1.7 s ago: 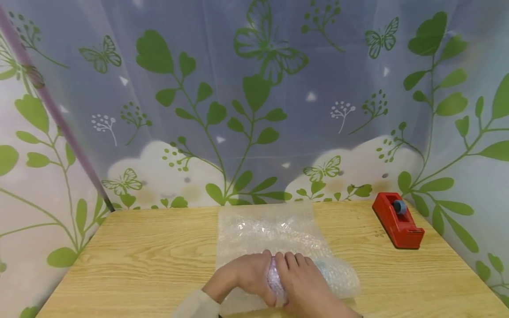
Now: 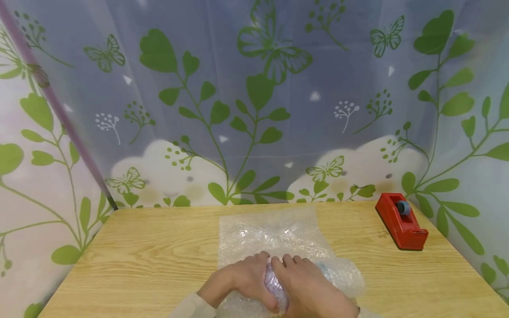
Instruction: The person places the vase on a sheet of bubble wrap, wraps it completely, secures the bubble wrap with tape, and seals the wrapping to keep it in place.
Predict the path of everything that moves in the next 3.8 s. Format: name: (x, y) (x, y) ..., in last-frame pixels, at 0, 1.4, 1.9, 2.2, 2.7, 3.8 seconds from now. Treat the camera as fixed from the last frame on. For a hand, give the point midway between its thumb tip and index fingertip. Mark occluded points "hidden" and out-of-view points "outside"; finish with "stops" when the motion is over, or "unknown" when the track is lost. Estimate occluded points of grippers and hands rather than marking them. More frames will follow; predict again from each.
left hand: (273, 280) (268, 270) (271, 269) (269, 268) (269, 277) (274, 287)
right hand: (273, 283) (274, 288) (282, 288) (281, 289) (278, 289) (277, 294)

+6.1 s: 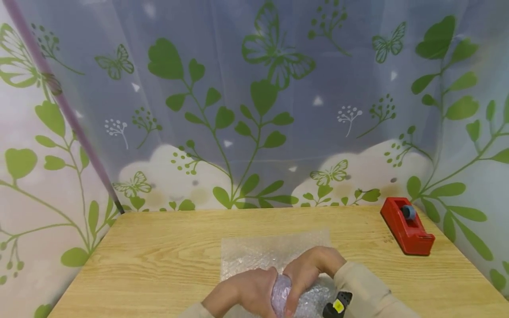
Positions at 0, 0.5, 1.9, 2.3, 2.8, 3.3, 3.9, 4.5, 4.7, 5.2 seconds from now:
left hand: (277, 299) (279, 297) (281, 302) (281, 302) (283, 297) (283, 295) (281, 290) stops
right hand: (285, 301) (281, 281) (280, 293) (279, 293) (281, 295) (280, 294) (279, 292) (281, 295) (281, 294) (280, 301)

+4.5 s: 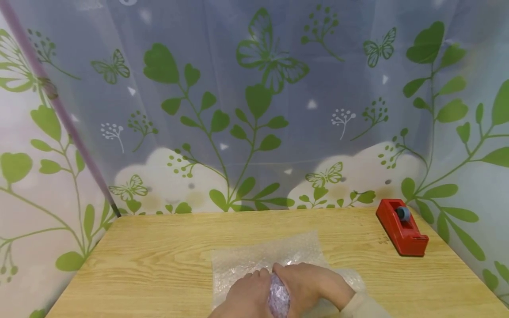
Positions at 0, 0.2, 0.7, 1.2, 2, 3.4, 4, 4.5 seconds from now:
right hand: (276, 297) (276, 295) (275, 302) (275, 303) (274, 299) (271, 285) (270, 287) (268, 290)

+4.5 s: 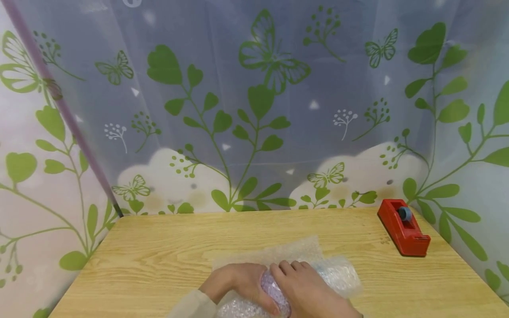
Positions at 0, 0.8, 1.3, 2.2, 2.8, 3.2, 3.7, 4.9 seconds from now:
purple vase in bubble wrap: (282, 289) (279, 282) (279, 284) (277, 279) (280, 279) (279, 279) (278, 277) (278, 273)
left hand: (276, 292) (275, 282) (272, 279) (269, 274) stops
right hand: (270, 289) (272, 289) (272, 289) (275, 278) stops

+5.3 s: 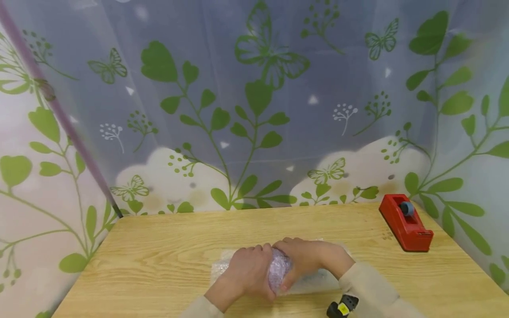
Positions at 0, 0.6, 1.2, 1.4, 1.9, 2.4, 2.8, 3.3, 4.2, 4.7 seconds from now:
purple vase in bubble wrap: (280, 270) (280, 268) (280, 270) (280, 273) (279, 278) (278, 277) (277, 278) (277, 278) (276, 285) (275, 284)
left hand: (270, 270) (270, 270) (275, 273) (276, 278) (274, 282) (272, 276) (271, 273) (270, 269) (264, 262) (267, 271)
right hand: (275, 263) (279, 266) (278, 265) (280, 270) (282, 278) (281, 277) (280, 275) (278, 276) (279, 284) (278, 286)

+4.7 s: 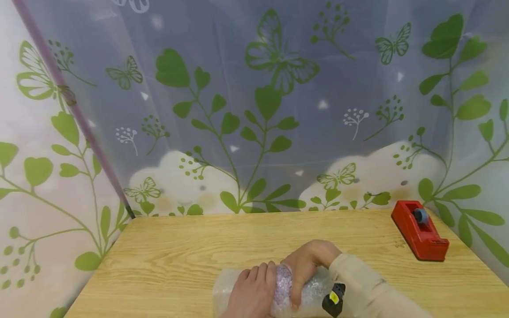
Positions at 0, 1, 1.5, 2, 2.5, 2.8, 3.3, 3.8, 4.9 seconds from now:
left hand: (276, 275) (277, 281) (278, 280) (277, 279) (279, 281) (280, 282) (279, 287) (278, 281) (278, 276)
right hand: (286, 290) (286, 275) (290, 276) (284, 272) (285, 278) (288, 281) (287, 284) (286, 282) (284, 280)

